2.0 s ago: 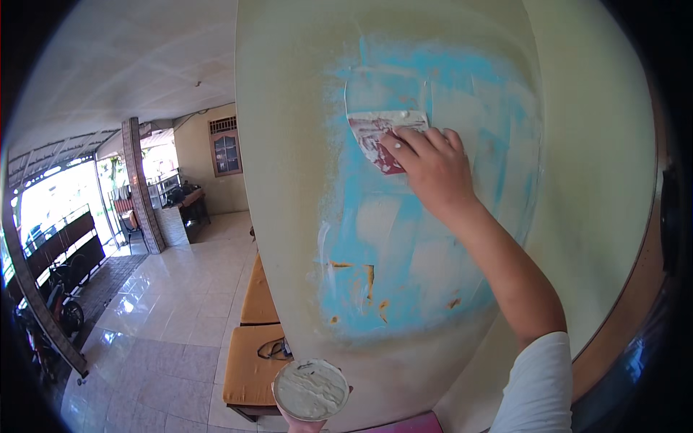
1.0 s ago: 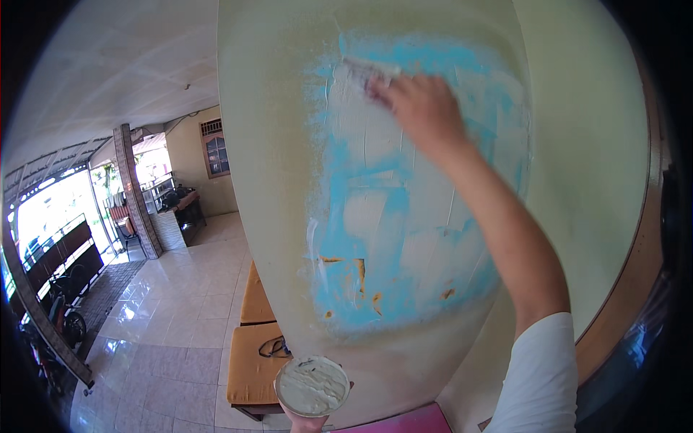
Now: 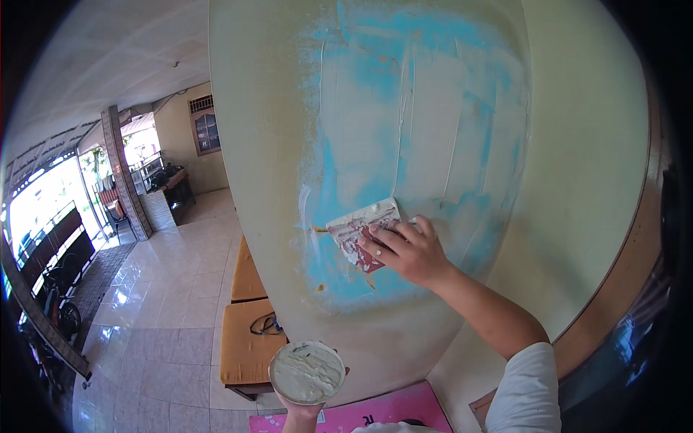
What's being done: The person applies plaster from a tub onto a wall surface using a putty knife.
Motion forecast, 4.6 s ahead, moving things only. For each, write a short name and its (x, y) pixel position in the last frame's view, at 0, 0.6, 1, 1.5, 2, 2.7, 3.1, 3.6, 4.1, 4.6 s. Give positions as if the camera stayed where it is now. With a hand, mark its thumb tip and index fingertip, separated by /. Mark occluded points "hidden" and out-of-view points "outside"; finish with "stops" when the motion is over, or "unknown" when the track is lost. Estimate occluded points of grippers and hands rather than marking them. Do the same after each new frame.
red plastic putty knife: (363, 233) (365, 272) (390, 304) (385, 320) (367, 317) (348, 238) (346, 270) (349, 242) (351, 237) (353, 221)
round tub of plaster: (307, 372) (308, 380) (337, 376) (346, 381) (327, 387) (305, 374) stops
left hand: (273, 368)/(302, 347) (273, 378)/(300, 354) (300, 376)/(329, 350) (320, 385)/(334, 360) (294, 388)/(314, 364) (268, 365)/(301, 350) stops
right hand: (382, 242)/(363, 235) (378, 286)/(362, 275) (398, 309)/(398, 296) (404, 318)/(392, 306) (376, 320)/(372, 322) (346, 261)/(338, 249) (354, 287)/(344, 280) (349, 264)/(336, 249) (357, 243)/(359, 232) (357, 222)/(364, 205)

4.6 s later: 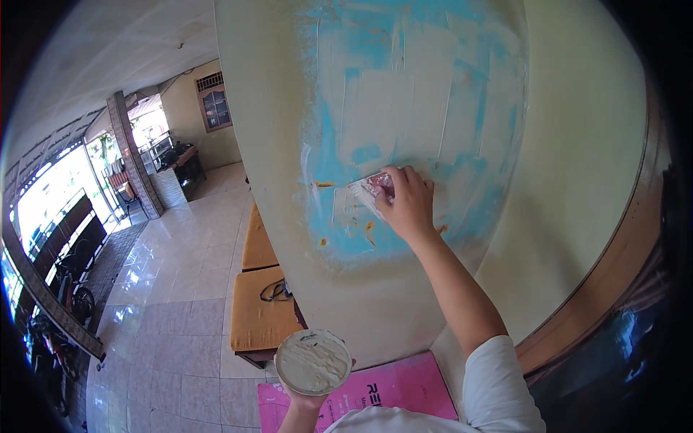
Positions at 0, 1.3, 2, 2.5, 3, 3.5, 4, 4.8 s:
red plastic putty knife: (371, 191) (386, 203) (373, 202) (374, 196) (377, 201) (387, 193) (414, 241) (370, 257)
left hand: (276, 358)/(310, 336) (279, 344)/(313, 333) (283, 343)/(321, 333) (281, 352)/(315, 337) (280, 356)/(312, 337) (273, 357)/(306, 336) (283, 356)/(317, 334) (275, 358)/(307, 338)
right hand: (377, 191)/(385, 172) (372, 220)/(397, 190) (369, 213)/(387, 184) (365, 209)/(389, 179) (368, 216)/(385, 188) (376, 206)/(397, 183) (420, 240)/(424, 230) (367, 276)/(362, 267)

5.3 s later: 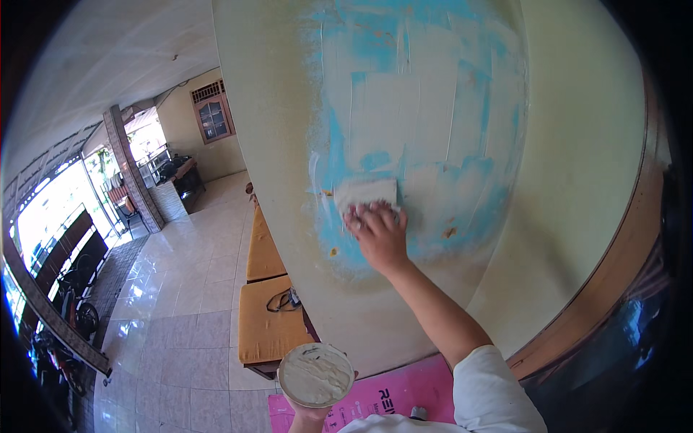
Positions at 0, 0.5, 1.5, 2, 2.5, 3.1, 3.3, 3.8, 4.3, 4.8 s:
red plastic putty knife: (365, 198) (392, 221) (347, 248) (369, 181) (366, 264) (378, 244) (367, 224) (377, 273) (396, 313) (409, 310)
round tub of plaster: (315, 376) (311, 375) (318, 372) (317, 373) (314, 374) (322, 373) (325, 372) (311, 372) (325, 368) (376, 333)
left hand: (279, 371)/(310, 350) (279, 368)/(308, 348) (283, 365)/(315, 345) (282, 366)/(317, 345) (292, 370)/(319, 349) (289, 360)/(322, 343) (289, 362)/(322, 344) (279, 365)/(314, 345) (294, 357)/(327, 342) (341, 326)/(370, 306)
right hand: (357, 233)/(350, 222) (395, 247)/(383, 234) (349, 270)/(334, 260) (366, 215)/(354, 203) (363, 287)/(352, 278) (397, 243)/(395, 241) (381, 231)/(380, 235) (385, 276)/(385, 283) (405, 308)/(406, 306) (413, 295)/(413, 287)

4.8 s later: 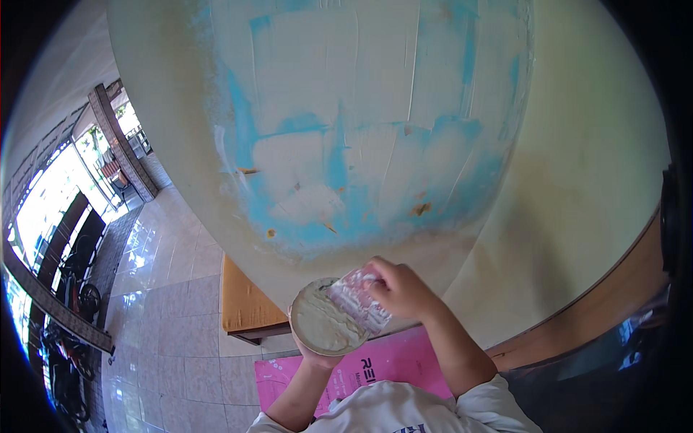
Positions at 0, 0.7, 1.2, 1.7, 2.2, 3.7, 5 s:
red plastic putty knife: (361, 299) (355, 298) (354, 309) (329, 314) (310, 298) (321, 287) (344, 268)
round tub of plaster: (328, 317) (337, 328) (319, 337) (319, 338) (297, 332) (294, 333) (268, 337)
left hand: (291, 308)/(323, 287) (298, 330)/(320, 302) (278, 347)/(298, 316) (280, 335)/(306, 310) (259, 330)/(283, 302) (261, 321)/(287, 302) (234, 327)/(269, 310)
right hand: (366, 284)/(368, 273) (372, 294)/(371, 284) (379, 304)/(377, 309) (359, 304)/(356, 299) (337, 290)/(340, 287) (335, 298)/(333, 273) (349, 272)/(347, 275)

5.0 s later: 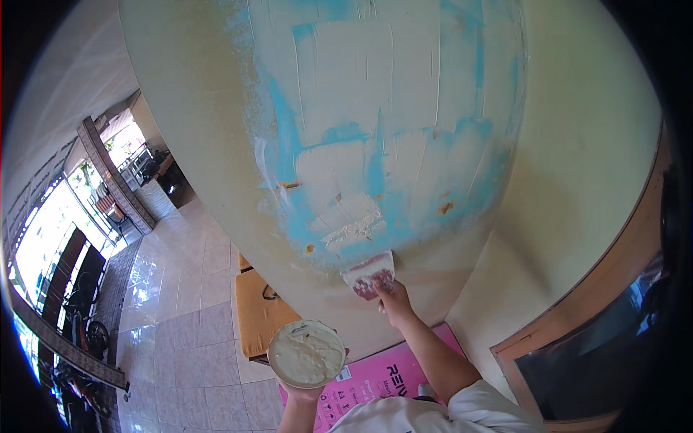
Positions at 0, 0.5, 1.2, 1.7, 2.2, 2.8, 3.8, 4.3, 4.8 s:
red plastic putty knife: (370, 276) (373, 269) (381, 271) (398, 277) (415, 269) (417, 279) (330, 157) (351, 257) (387, 292)
round tub of plaster: (306, 354) (319, 351) (324, 361) (344, 359) (366, 357) (384, 356) (359, 370) (321, 397) (315, 398)
left hand: (270, 348)/(303, 326) (283, 345)/(315, 323) (296, 364)/(321, 335) (305, 358)/(337, 330) (330, 361)/(356, 327) (361, 370)/(367, 332) (327, 378)/(345, 342) (287, 406)/(308, 371) (277, 401)/(303, 369)
right hand: (376, 279)/(373, 282) (378, 274)/(377, 273) (391, 271)/(387, 270) (407, 275)/(403, 274) (421, 267)/(417, 268) (421, 276)/(419, 276) (348, 176)/(345, 188) (363, 264)/(358, 268) (397, 285)/(392, 286)

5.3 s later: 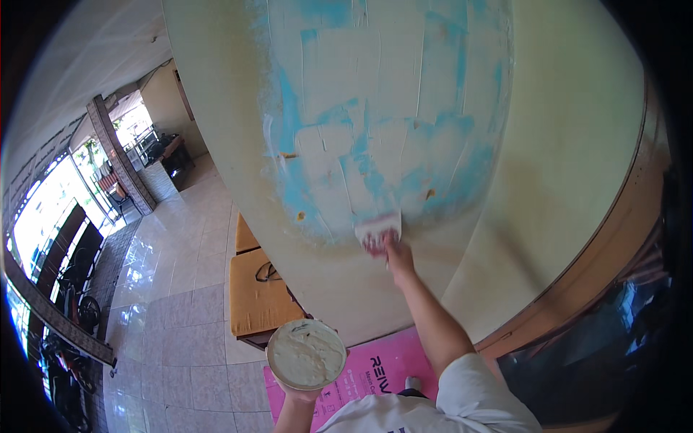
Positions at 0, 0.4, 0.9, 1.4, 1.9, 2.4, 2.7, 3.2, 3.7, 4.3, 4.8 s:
red plastic putty knife: (378, 234) (370, 239) (400, 184) (470, 178) (399, 209) (459, 166) (445, 236) (442, 223) (427, 243) (427, 267) (423, 261)
round tub of plaster: (306, 354) (331, 342) (356, 327) (381, 312) (380, 317) (390, 300) (392, 298) (396, 294) (383, 281) (384, 276) (400, 291)
left hand: (271, 350)/(299, 324) (295, 339)/(326, 311) (327, 334)/(343, 301) (349, 320)/(368, 287) (348, 324)/(365, 293) (360, 297)/(380, 274) unknown
right hand: (386, 234)/(381, 242) (384, 242)/(391, 236) (413, 185)/(414, 177) (470, 181)/(470, 178) (407, 210)/(416, 211) (474, 171)/(462, 178) (456, 233)/(447, 239) (452, 224)/(443, 228) (438, 227)/(431, 229) (429, 248)/(420, 251) (422, 244)/(418, 241)

